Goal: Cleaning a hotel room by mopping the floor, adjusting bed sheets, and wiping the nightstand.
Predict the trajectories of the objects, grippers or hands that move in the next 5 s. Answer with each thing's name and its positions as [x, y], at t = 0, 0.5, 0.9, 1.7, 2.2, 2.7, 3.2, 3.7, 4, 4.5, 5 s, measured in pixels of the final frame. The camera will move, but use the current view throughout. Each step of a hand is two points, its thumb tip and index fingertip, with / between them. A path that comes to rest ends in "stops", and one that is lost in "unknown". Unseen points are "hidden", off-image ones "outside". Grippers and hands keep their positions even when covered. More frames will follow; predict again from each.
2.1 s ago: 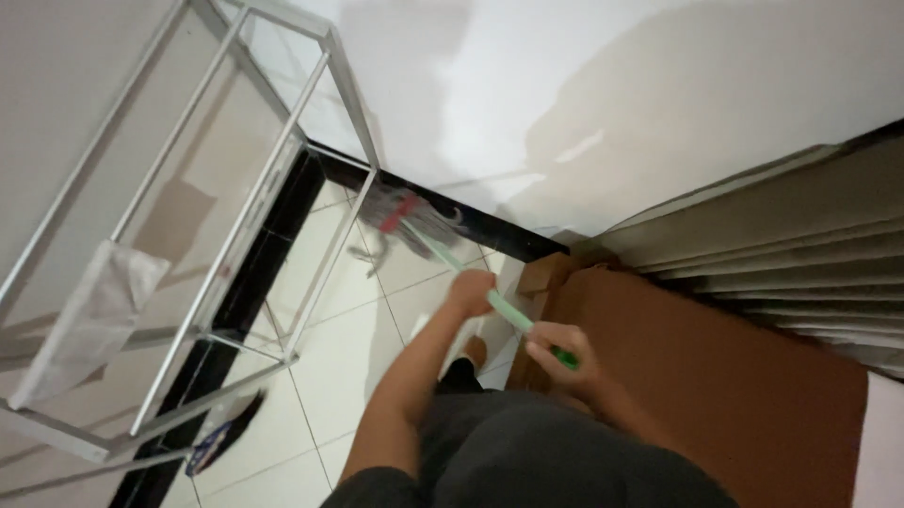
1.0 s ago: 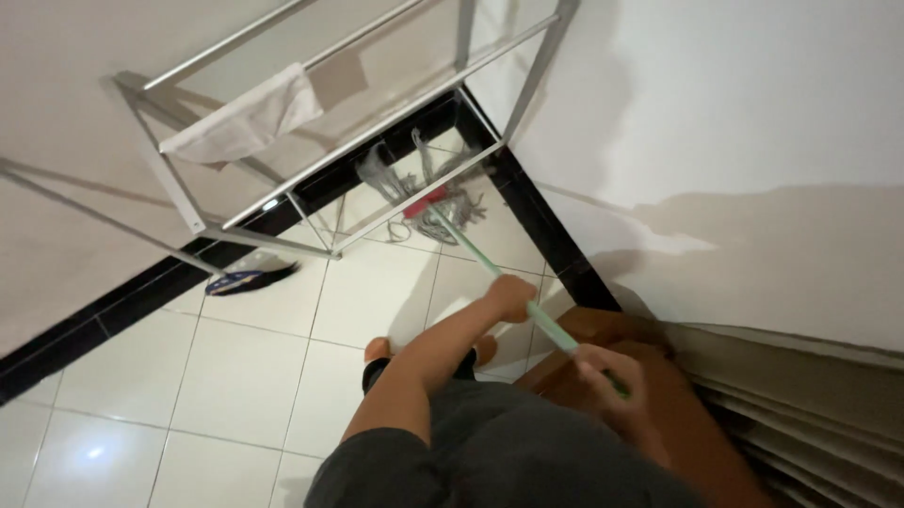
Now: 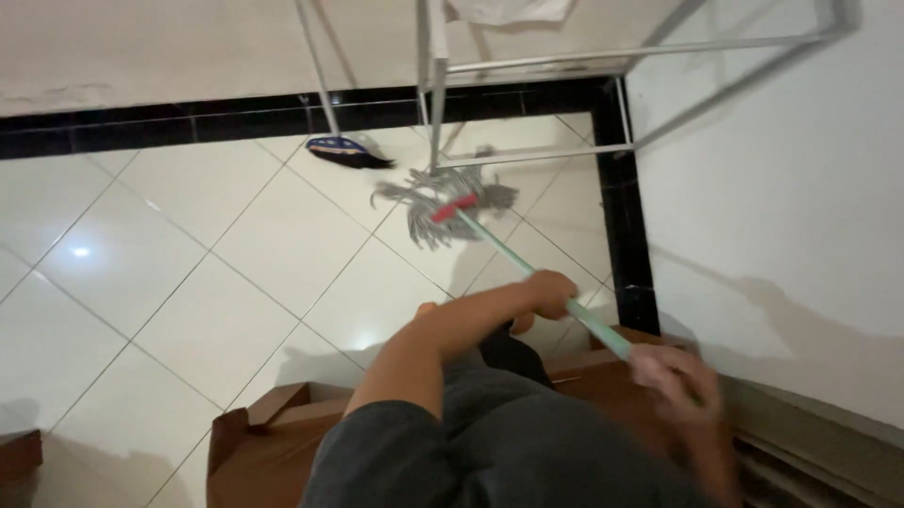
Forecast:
string mop with green handle: [497, 246] [426, 307] [265, 324] [337, 275] [221, 337] [62, 325] [56, 338] outside outside [24, 64] [54, 58]
left hand: [566, 313]/[564, 308] [519, 315]/[516, 312] [364, 303]/[361, 295] [418, 235]/[414, 236] [302, 251]/[299, 252] [181, 268]/[176, 270] [145, 258]/[146, 259] [67, 185]/[64, 187] [142, 122]/[128, 110] [184, 96]/[181, 84] [186, 121]/[193, 113]
right hand: [658, 363]/[641, 360] [541, 356]/[569, 374] [387, 344]/[409, 344] [435, 234]/[446, 246] [243, 224]/[261, 230] [103, 313]/[124, 306] outside outside outside/[5, 57] outside [108, 29]/[109, 54]

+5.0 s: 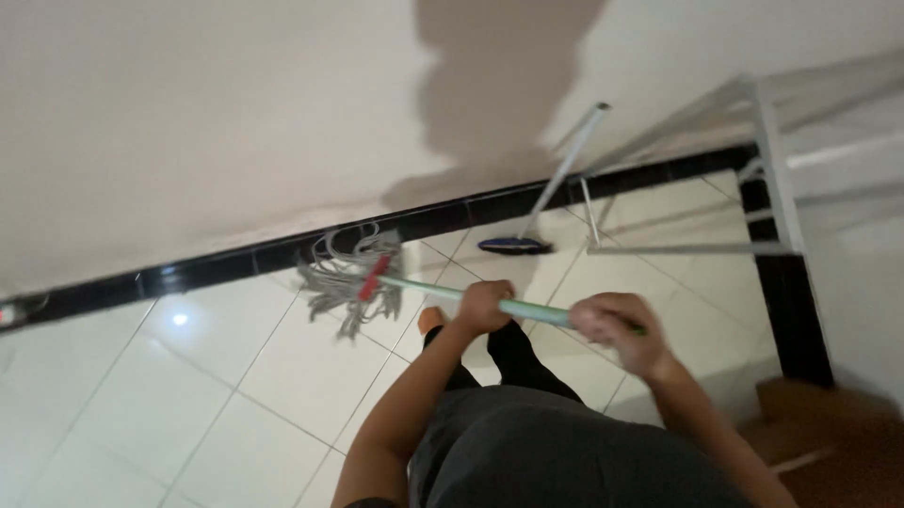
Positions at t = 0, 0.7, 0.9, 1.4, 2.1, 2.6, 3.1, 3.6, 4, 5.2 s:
string mop with green handle: [432, 289] [521, 297] [532, 307] [493, 274] [397, 299] [574, 288] [454, 323] [556, 328] [424, 399] [314, 377]
broom with black bristles and silver handle: [555, 179] [550, 187] [554, 174] [415, 235] [209, 405] [314, 321] [332, 309] [334, 371] [350, 428] [179, 480]
left hand: [508, 309]/[512, 299] [572, 173]/[542, 150] [588, 142]/[561, 127] [340, 217]/[348, 226] [136, 388]/[165, 427] [276, 283]/[284, 302] [323, 266]/[321, 292] [331, 333]/[329, 352] [340, 388]/[341, 400] [163, 448]/[177, 449]
right hand: [594, 315]/[582, 330] [737, 429]/[736, 437] [708, 427]/[722, 442] [604, 330]/[618, 324] [482, 352]/[480, 342] [587, 390]/[600, 376] [532, 435]/[532, 414] [558, 416]/[572, 391] [489, 490]/[484, 467] [375, 465]/[380, 429]

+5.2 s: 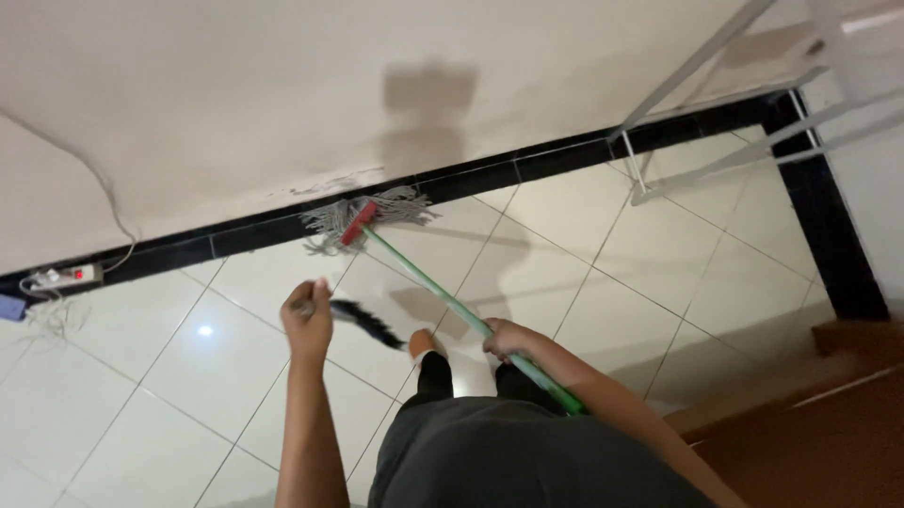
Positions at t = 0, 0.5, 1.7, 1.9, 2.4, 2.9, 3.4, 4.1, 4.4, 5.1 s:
string mop with green handle: [418, 272] [563, 235] [599, 212] [575, 245] [682, 296] [728, 291] [712, 101] outside outside outside
broom with black bristles and silver handle: [336, 313] [255, 305] [427, 211] [504, 168] [658, 135] [711, 123] [636, 90] [601, 86] [605, 72] [612, 59]
left hand: [322, 282]/[328, 291] [283, 280]/[295, 289] [372, 225]/[376, 230] [421, 192]/[422, 200] [558, 146]/[552, 152] [622, 113]/[618, 125] [601, 90]/[591, 107] [589, 91]/[585, 102] [579, 62]/[572, 69] [593, 70]/[561, 74]
right hand: [484, 349]/[480, 325] [571, 291]/[568, 296] [599, 295]/[607, 288] [615, 352]/[615, 335] [714, 420]/[706, 416] [738, 386]/[729, 391] [768, 158]/[750, 166] outside outside [746, 43]/[721, 61]

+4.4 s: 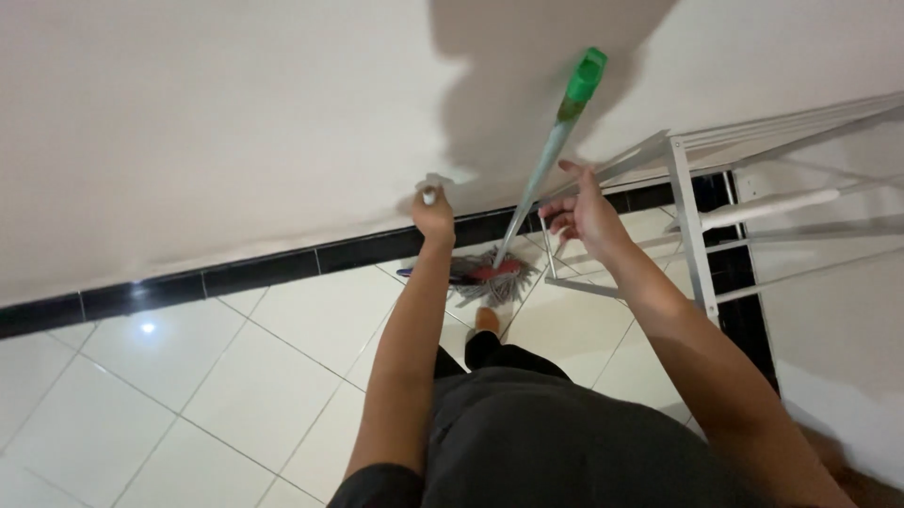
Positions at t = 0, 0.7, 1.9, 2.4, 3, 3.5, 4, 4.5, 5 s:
broom with black bristles and silver handle: [436, 233] [448, 215] [402, 379] hidden hidden hidden hidden hidden hidden
left hand: [441, 185]/[436, 189] [459, 192]/[428, 188] outside outside outside outside outside outside outside
right hand: [591, 166]/[561, 165] [578, 234]/[562, 236] [274, 470]/[272, 463] outside outside outside outside outside outside

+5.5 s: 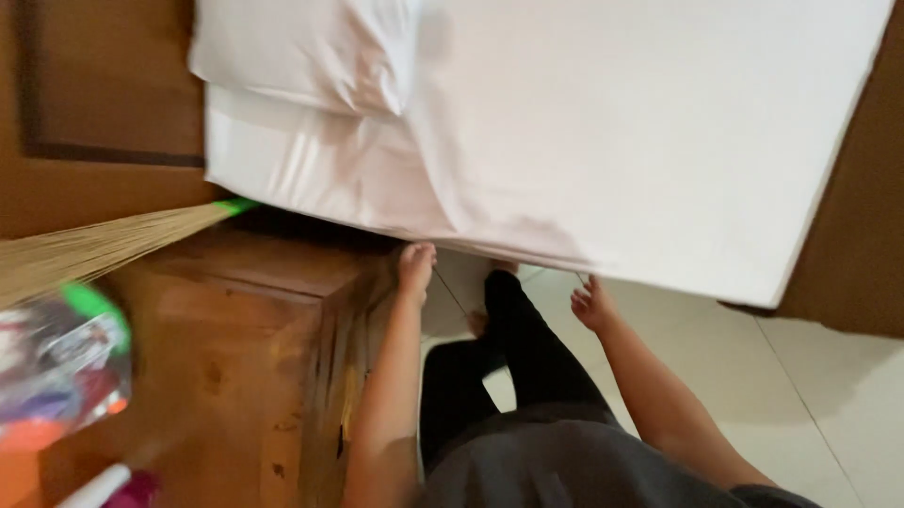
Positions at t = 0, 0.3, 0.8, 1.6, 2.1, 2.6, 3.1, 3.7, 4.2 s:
white bed sheet: [579, 141] [567, 155] [571, 147] [575, 113] [571, 112] [559, 40] outside stops
brown blanket: [862, 212] [862, 212] [862, 212] [862, 212] [862, 212] [862, 212] outside outside outside
left hand: [430, 246]/[432, 247] [435, 237]/[441, 250] [434, 237]/[441, 236] [439, 234]/[451, 230] [450, 229]/[459, 239] [502, 233]/[471, 216] [739, 258]/[729, 254] [783, 240]/[752, 245] [792, 158]/[769, 165]
right hand: [592, 279]/[584, 285] [594, 273]/[583, 273] [594, 286]/[586, 274] [602, 259]/[584, 255] [597, 240]/[582, 239] [704, 267]/[695, 264] [763, 320]/[742, 302] [715, 350]/[723, 356] [780, 270]/[805, 267]

